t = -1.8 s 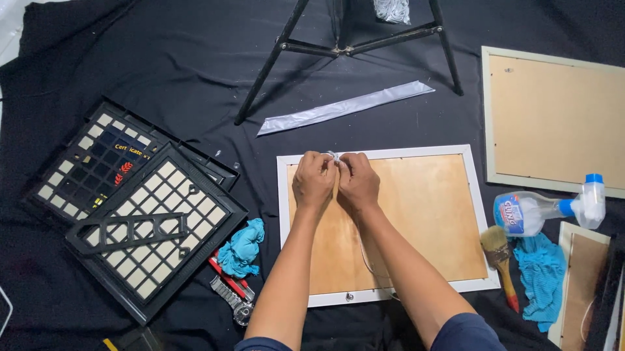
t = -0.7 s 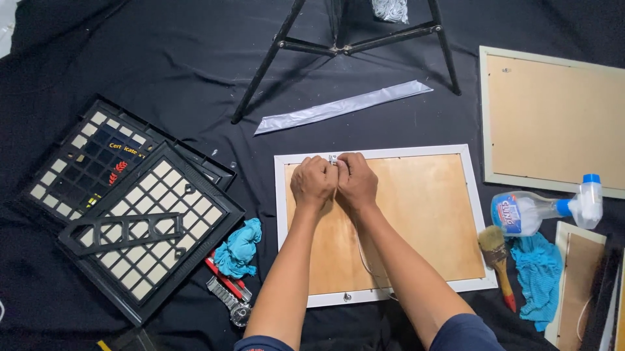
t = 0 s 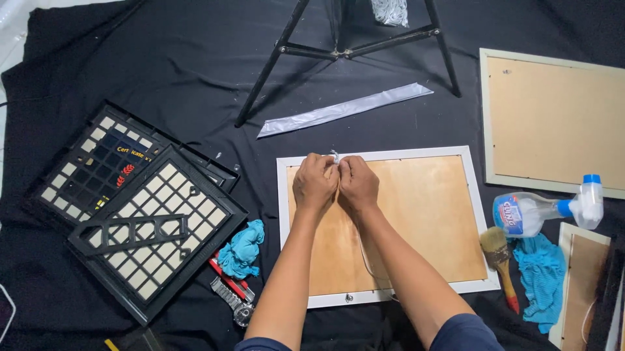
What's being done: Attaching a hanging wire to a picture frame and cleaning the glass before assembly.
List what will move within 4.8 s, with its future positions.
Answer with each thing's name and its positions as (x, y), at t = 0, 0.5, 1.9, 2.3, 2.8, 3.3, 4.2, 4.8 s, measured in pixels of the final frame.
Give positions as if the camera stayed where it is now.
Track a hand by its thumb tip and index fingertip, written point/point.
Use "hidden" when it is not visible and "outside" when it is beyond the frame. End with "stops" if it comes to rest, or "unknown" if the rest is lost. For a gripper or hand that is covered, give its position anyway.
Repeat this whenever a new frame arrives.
left hand: (336, 169)/(333, 164) (333, 172)/(327, 175) (332, 171)/(326, 176) (335, 171)/(334, 158) (336, 170)/(334, 163) (336, 170)/(330, 178) (336, 164)/(328, 175) (338, 166)/(335, 153)

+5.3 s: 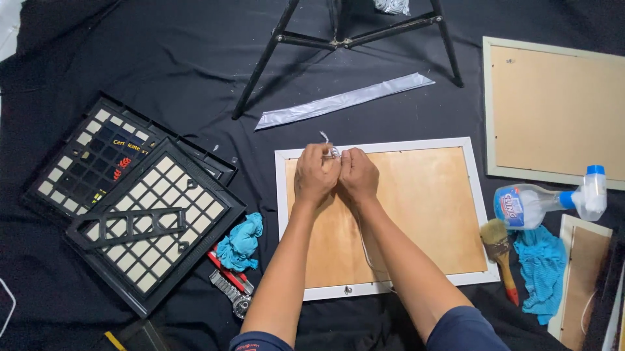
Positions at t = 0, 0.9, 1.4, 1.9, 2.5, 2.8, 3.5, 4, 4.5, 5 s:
left hand: (340, 158)/(331, 153) (334, 161)/(330, 170) (332, 160)/(330, 150) (336, 146)/(337, 158) (336, 161)/(336, 154) (332, 163)/(332, 162) (331, 161)/(330, 157) (333, 168)/(330, 178) (330, 150)/(329, 144) (336, 167)/(331, 170)

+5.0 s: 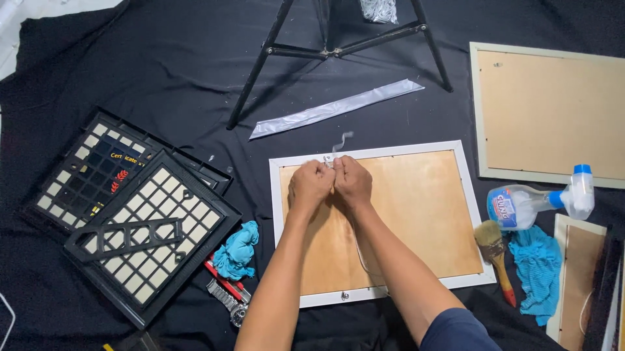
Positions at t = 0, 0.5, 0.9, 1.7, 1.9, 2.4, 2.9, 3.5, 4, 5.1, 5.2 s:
white hanging cord: (353, 230) (352, 227) (350, 226) (352, 225) (353, 226) (354, 221) (351, 217) stops
left hand: (331, 174)/(327, 178) (324, 126)/(303, 93) (331, 172)/(330, 166) (323, 116)/(303, 76) (331, 156)/(328, 156) (320, 163)/(322, 168) (321, 163)/(321, 164) (310, 163)/(310, 163) (319, 166)/(319, 168) (326, 169)/(322, 162) (329, 168)/(327, 166)
right hand: (336, 160)/(341, 174) (337, 159)/(339, 174) (335, 159)/(338, 175) (338, 160)/(340, 175) (338, 159)/(339, 176) (339, 159)/(342, 179) (334, 169)/(329, 155) (330, 166)/(330, 167) (326, 174)/(327, 171) (331, 169)/(333, 172) (331, 169)/(333, 173)

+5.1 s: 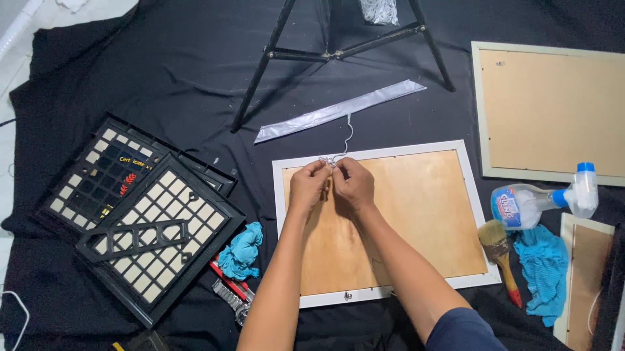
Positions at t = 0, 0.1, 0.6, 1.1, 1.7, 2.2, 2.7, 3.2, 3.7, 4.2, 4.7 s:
white hanging cord: (353, 217) (353, 218) (347, 201) (347, 201) (345, 196) (339, 187) (328, 181) (353, 222) (354, 258) (333, 254) (414, 328)
left hand: (329, 172)/(325, 164) (333, 170)/(331, 168) (329, 122)/(341, 123) (327, 171)/(327, 172) (320, 164)/(322, 166) (308, 162)/(307, 165) (321, 183)/(322, 188) (372, 314)/(381, 323) (351, 246)/(363, 250) (334, 266)/(344, 259) outside
right hand: (335, 171)/(337, 174) (334, 172)/(336, 175) (334, 172)/(337, 174) (332, 171)/(334, 173) (331, 171)/(335, 175) (334, 170)/(338, 175) (346, 161)/(346, 169) (360, 163)/(357, 171) outside (396, 293)/(386, 263) (386, 306)/(374, 299)

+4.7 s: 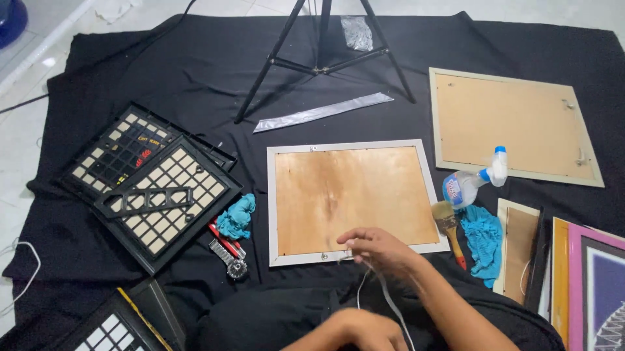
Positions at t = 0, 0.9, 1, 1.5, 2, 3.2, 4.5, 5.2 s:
white picture frame with wooden backing: (353, 199) (353, 199) (353, 199) (353, 199) (353, 199) (342, 191) (329, 188) (338, 189)
white hanging cord: (376, 280) (357, 245) (358, 239) (227, 160) (205, 171) (206, 178) stops
left hand: outside (365, 254)/(363, 235) (361, 246)/(361, 248) (220, 147)/(219, 175) (204, 163)/(199, 167) (267, 226)/(252, 224) (259, 227)/(243, 226) (248, 217)/(246, 222)
right hand: (348, 241)/(340, 240) (372, 226)/(356, 227) (389, 210)/(373, 211) (356, 226)/(357, 219) (354, 242)/(357, 231) (430, 222)/(429, 219) (420, 226)/(421, 216) (434, 208)/(436, 219)

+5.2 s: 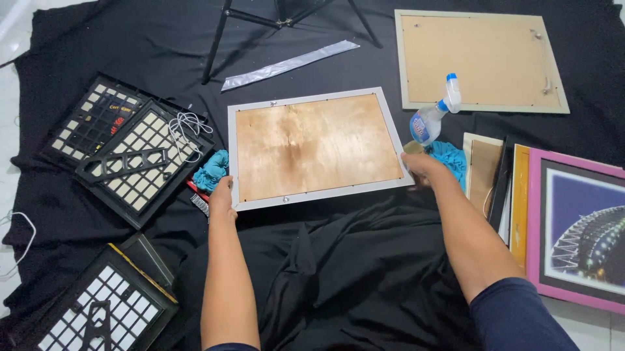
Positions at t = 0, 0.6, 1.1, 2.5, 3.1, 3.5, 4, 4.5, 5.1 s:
red utility knife: (198, 191) (198, 191) (198, 191) (198, 191) (198, 191) (198, 191) (198, 191) (196, 198) (191, 201)
left hand: (230, 175)/(230, 182) (280, 199)/(280, 193) (310, 195)/(309, 195) (297, 199)/(295, 197) (274, 197)/(276, 204) (276, 203)/(263, 211) (284, 197)/(268, 206) (207, 198)/(206, 199) (208, 208)/(199, 210)
right hand: (401, 153)/(406, 165) (403, 148)/(406, 161) (388, 150)/(400, 164) (391, 151)/(400, 164) (393, 151)/(405, 163) (396, 161)/(394, 168) (396, 160)/(404, 164) (381, 152)/(389, 152) (340, 172)/(345, 166)

